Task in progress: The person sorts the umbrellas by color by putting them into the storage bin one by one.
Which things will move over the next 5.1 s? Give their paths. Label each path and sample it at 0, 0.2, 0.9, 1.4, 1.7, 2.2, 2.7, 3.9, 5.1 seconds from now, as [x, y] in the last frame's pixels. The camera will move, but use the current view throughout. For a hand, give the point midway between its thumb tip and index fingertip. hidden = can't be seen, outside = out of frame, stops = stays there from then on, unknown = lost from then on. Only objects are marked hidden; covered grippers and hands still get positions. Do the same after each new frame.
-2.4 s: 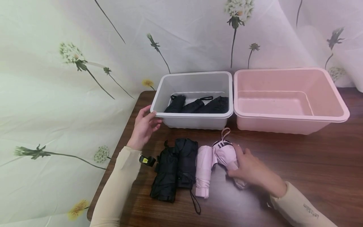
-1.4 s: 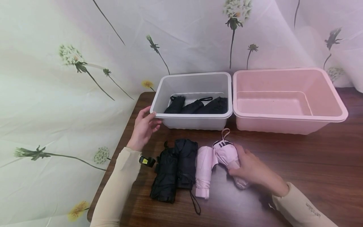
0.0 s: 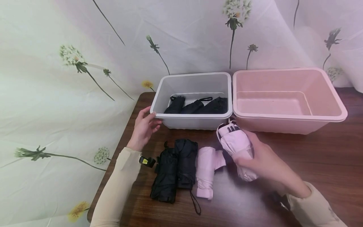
pink folded umbrella with dark trim: [238, 151] [240, 147] [255, 131] [263, 121] [268, 114] [272, 104] [276, 89] [262, 86] [265, 103]
right hand: [230, 144] [233, 140] [246, 124] [253, 116] [259, 112] [263, 104] [267, 87] [254, 84] [261, 83]

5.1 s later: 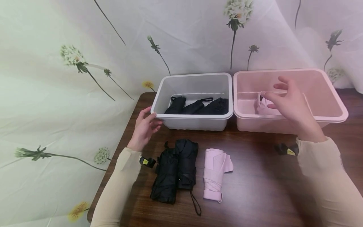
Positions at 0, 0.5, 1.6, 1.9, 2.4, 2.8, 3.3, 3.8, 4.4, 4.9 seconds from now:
slim pink folded umbrella: [214, 174] [214, 174] [214, 174] [214, 174] [213, 175] [213, 175] [217, 176] [218, 177] [223, 175] [226, 174]
right hand: [262, 84] [248, 101] [203, 159] [202, 158] [200, 158] [197, 162] [200, 165] [202, 164] [207, 160] [212, 158]

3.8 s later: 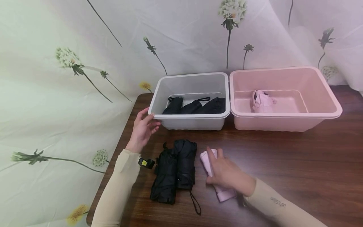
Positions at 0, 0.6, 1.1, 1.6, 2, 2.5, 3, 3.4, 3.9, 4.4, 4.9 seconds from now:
slim pink folded umbrella: [217, 175] [221, 173] [224, 172] [227, 165] [230, 159] [236, 151] [243, 142] [252, 132] [271, 116] [291, 102] [307, 89]
right hand: [200, 163] [205, 159] [210, 157] [216, 150] [220, 144] [227, 137] [235, 127] [245, 118] [262, 103] [281, 91] [299, 80]

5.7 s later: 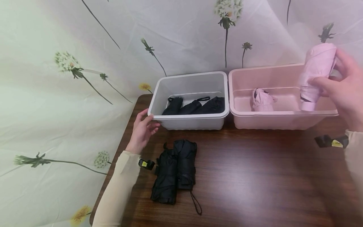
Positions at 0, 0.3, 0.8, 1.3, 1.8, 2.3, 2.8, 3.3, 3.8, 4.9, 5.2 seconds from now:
slim pink folded umbrella: [316, 76] [318, 73] [315, 75] [310, 81] [285, 101] stops
right hand: [307, 67] [308, 63] [306, 65] [304, 69] [299, 68] [275, 77] [236, 103] [197, 137] [180, 146] [170, 161] [174, 162]

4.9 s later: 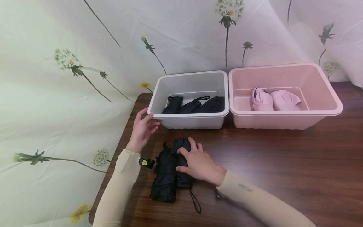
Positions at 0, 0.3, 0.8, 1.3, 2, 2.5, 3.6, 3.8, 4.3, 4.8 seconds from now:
black folded umbrella: [184, 163] [188, 166] [197, 164] [199, 162] [200, 161] [201, 161] [200, 153] [201, 150] [202, 141] [205, 125]
right hand: [170, 160] [174, 161] [181, 160] [186, 152] [189, 151] [190, 151] [190, 142] [191, 140] [192, 131] [198, 115]

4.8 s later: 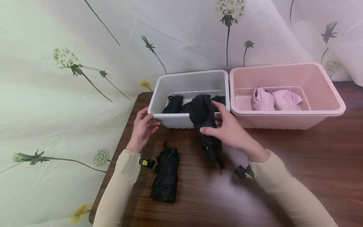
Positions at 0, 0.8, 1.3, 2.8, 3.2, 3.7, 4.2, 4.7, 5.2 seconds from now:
black folded umbrella: [206, 125] [213, 101] [212, 98] [196, 100] stops
right hand: [199, 114] [208, 94] [207, 91] [206, 88] [196, 95] [186, 105] [174, 127] [160, 155] [156, 170]

